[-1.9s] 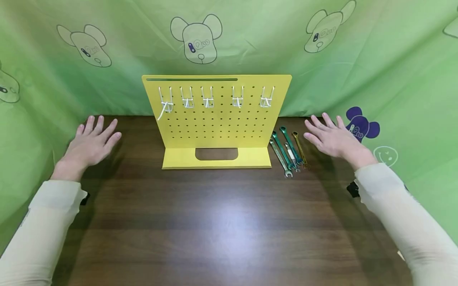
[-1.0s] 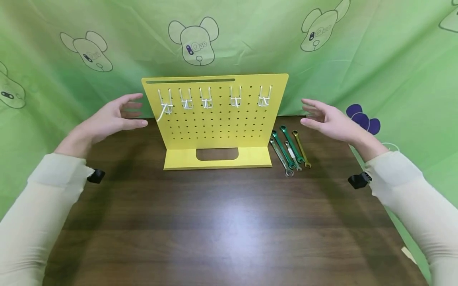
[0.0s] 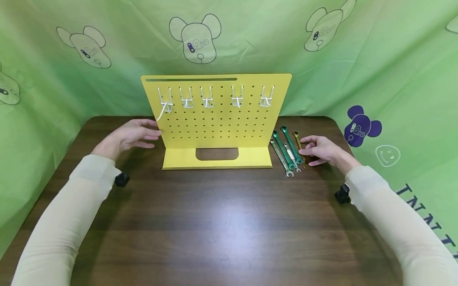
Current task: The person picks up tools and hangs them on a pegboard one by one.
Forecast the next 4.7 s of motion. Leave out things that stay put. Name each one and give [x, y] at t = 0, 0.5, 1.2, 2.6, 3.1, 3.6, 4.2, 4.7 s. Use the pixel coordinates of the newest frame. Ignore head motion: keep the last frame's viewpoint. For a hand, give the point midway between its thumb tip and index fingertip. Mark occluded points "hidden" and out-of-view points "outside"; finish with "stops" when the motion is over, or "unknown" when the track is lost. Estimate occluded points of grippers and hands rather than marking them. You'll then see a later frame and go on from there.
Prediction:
gold wrench: [301, 149] [301, 149] [301, 147] [305, 142] [296, 134] [284, 126] [271, 129] [269, 131]
right hand: [312, 147] [312, 146] [312, 147] [314, 142] [308, 135] [296, 130] [285, 134] [282, 134]

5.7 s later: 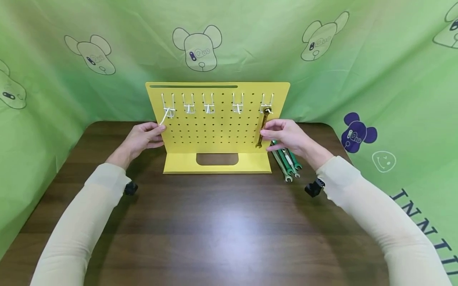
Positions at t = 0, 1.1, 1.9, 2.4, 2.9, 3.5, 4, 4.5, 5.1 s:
right hand: [274, 131] [277, 133] [299, 143] [299, 148] [299, 148] [299, 150] [301, 151] [302, 152] [305, 156]

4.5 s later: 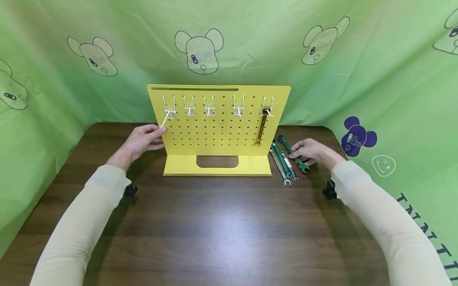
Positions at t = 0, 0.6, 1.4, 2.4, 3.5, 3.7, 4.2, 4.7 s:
green wrench: [294, 154] [296, 158] [267, 150] [243, 137] [237, 130] stops
right hand: [302, 155] [305, 159] [278, 154] [255, 141] [247, 144] [247, 143] [247, 145] [253, 149]

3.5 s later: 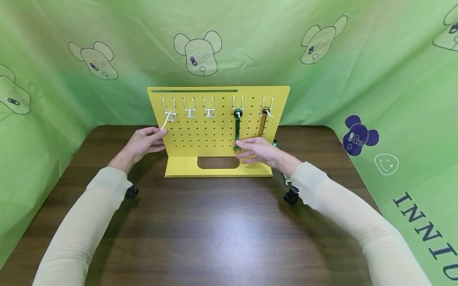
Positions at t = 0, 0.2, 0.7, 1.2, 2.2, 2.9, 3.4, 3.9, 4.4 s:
right hand: [248, 145] [247, 143] [248, 146] [253, 150] [300, 149] [299, 157] [301, 160] stops

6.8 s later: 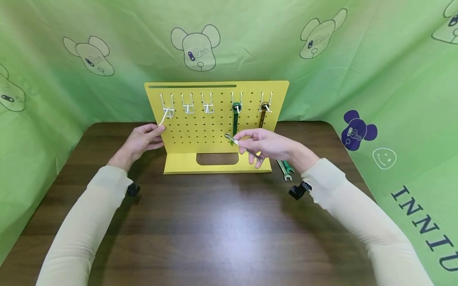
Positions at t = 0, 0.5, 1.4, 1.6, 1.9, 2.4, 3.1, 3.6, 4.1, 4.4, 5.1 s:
small silver wrench with white label: [243, 148] [223, 137] [219, 128] [213, 125] [211, 124] [210, 121] stops
right hand: [248, 143] [232, 135] [228, 130] [226, 140] [222, 143] [220, 140] [225, 146] [264, 147] [293, 145] [297, 145] [290, 150]

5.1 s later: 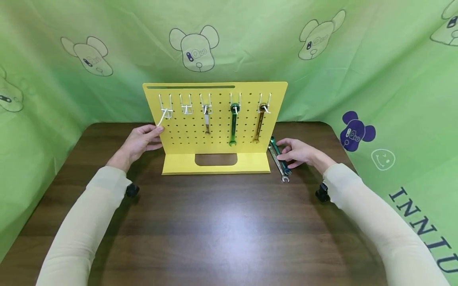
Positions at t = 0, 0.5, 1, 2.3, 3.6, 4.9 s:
green wrench: [281, 156] [281, 157] [281, 157] [284, 155] [272, 157] [204, 142]
right hand: [289, 151] [289, 152] [290, 151] [293, 151] [280, 157] [213, 140]

